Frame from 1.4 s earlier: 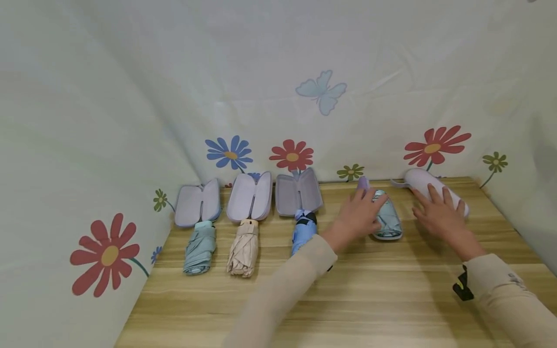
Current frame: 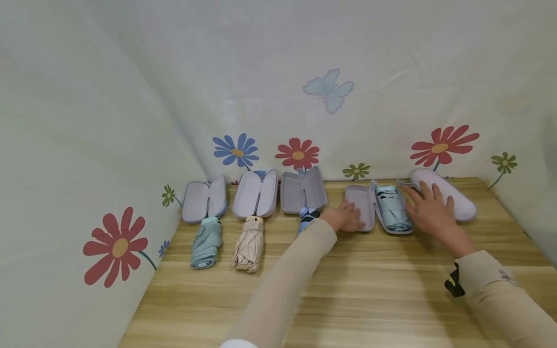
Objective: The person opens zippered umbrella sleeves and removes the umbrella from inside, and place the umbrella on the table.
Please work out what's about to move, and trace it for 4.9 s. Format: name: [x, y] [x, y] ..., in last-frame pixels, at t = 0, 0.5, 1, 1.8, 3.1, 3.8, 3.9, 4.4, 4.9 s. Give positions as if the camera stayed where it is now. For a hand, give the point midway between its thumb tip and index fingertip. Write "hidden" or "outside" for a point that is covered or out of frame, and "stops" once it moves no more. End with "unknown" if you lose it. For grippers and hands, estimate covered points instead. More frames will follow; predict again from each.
right hand: [397, 194] [397, 194] [393, 197] [393, 197] [383, 198] [382, 198] [382, 197] [382, 200] [382, 195]

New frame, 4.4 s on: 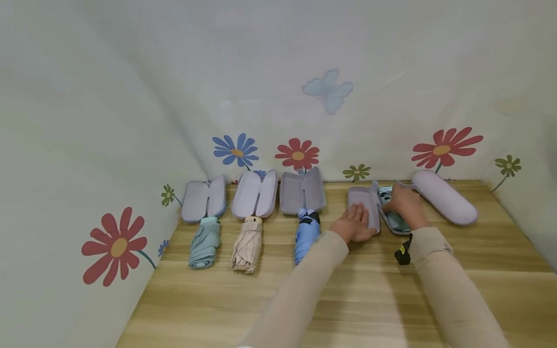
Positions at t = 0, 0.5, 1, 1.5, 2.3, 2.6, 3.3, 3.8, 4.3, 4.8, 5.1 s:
purple umbrella case with gray lining: [380, 208] [381, 208] [382, 209] [381, 208] [380, 206] [380, 206] [385, 204] [378, 201] [375, 197] [360, 193] [355, 191]
teal folded umbrella with black patches: [395, 209] [397, 208] [400, 204] [399, 216] [403, 268] [403, 268] [403, 267] [403, 266] [384, 248] [378, 241] [380, 240]
right hand: [382, 202] [382, 197] [386, 195] [384, 206] [384, 254] [383, 246] [409, 204] [402, 202] stops

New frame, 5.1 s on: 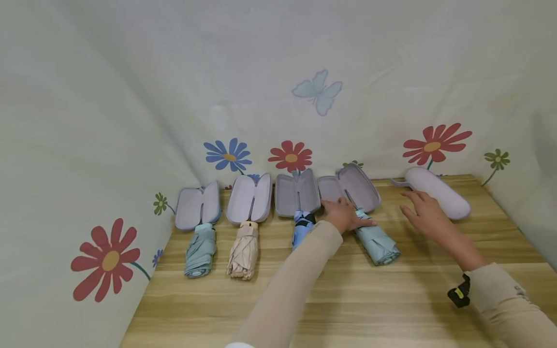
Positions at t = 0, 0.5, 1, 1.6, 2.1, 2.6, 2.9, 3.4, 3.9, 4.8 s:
teal folded umbrella with black patches: [376, 239] [372, 239] [362, 240] stops
pale lavender umbrella case: [438, 192] [438, 192] [438, 192] [438, 192] [438, 192] [438, 192] [437, 194] [438, 196] [429, 198] [431, 202]
left hand: [355, 212] [357, 213] [352, 214] [368, 215] [437, 246] [473, 246] [472, 233] [464, 225] [444, 215] [430, 209]
right hand: [392, 198] [396, 200] [400, 199] [418, 197] [461, 197] [493, 205] [507, 214] [507, 214] [494, 213] [470, 209]

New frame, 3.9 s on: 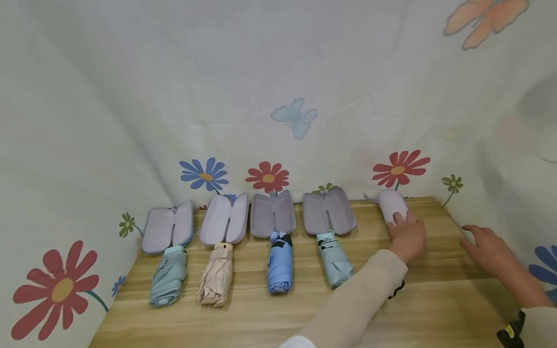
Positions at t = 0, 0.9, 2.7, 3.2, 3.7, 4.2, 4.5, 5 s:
pale lavender umbrella case: [397, 216] [399, 220] [404, 244] [405, 245] [404, 243] [401, 237] [397, 237] [397, 234]
left hand: [411, 232] [399, 227] [411, 238] [410, 239] [410, 237] [404, 229] [398, 225] [407, 242]
right hand: [453, 230] [433, 226] unknown

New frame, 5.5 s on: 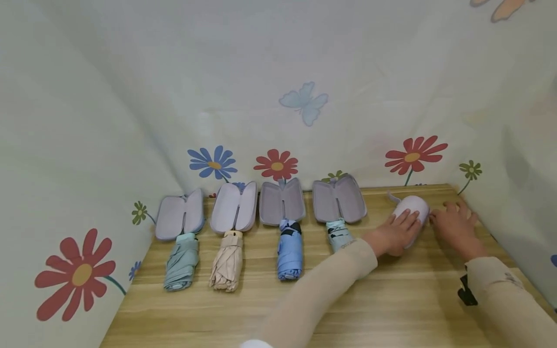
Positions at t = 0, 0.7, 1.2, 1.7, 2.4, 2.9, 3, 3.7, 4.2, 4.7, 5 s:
pale lavender umbrella case: [405, 221] [405, 219] [405, 218] [404, 217] [400, 218] [403, 215] [403, 215] [420, 233] [420, 231] [412, 222] [406, 219]
right hand: [424, 215] [414, 227] [413, 234] [412, 239] [418, 229] [424, 236] [424, 237] [446, 227] [447, 224] [425, 228] [407, 231]

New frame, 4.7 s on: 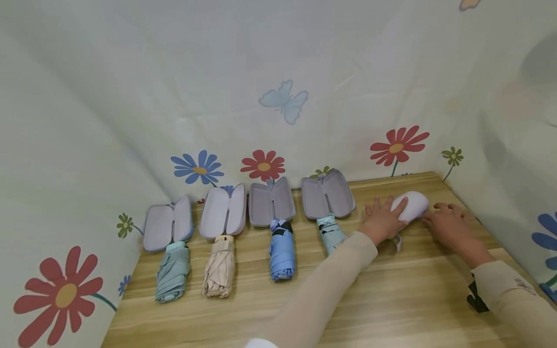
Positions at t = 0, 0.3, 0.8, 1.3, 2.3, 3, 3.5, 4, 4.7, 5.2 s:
pale lavender umbrella case: [400, 213] [395, 211] [395, 211] [396, 211] [400, 220] [393, 208] [392, 208] [392, 208] [393, 205] [392, 203]
left hand: [399, 209] [395, 204] [394, 204] [396, 209] [419, 236] [392, 225] [377, 220] [377, 220] [381, 216] [381, 215]
right hand: [413, 218] [396, 222] [395, 222] [421, 216] [427, 216] [421, 211] [418, 212] [419, 210] [405, 197] [399, 194]

